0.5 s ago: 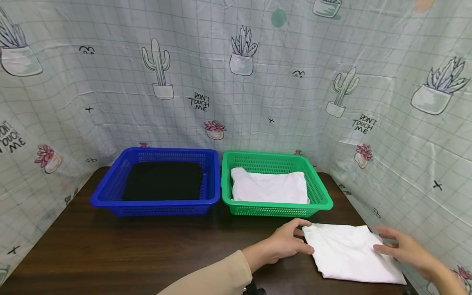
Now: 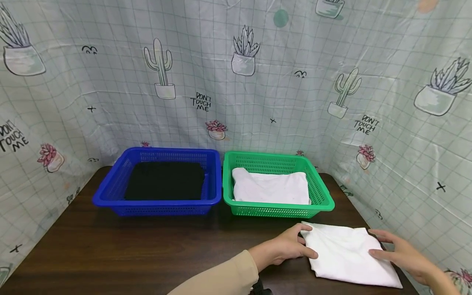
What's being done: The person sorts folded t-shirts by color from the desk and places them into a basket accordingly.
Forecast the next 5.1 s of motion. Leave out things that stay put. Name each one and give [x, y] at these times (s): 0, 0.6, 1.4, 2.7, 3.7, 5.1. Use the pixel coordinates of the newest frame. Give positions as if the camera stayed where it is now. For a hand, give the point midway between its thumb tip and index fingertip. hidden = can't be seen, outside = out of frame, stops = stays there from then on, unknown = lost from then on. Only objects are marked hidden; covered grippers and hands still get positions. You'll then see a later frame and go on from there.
folded white t-shirt: [350, 255] [344, 255] [330, 251] [299, 197] [279, 181] [274, 185]
left hand: [316, 241] [316, 244] [308, 238] [276, 183] [257, 173] [256, 176]
right hand: [369, 237] [353, 237] [341, 239] [315, 185] [293, 170] [288, 176]

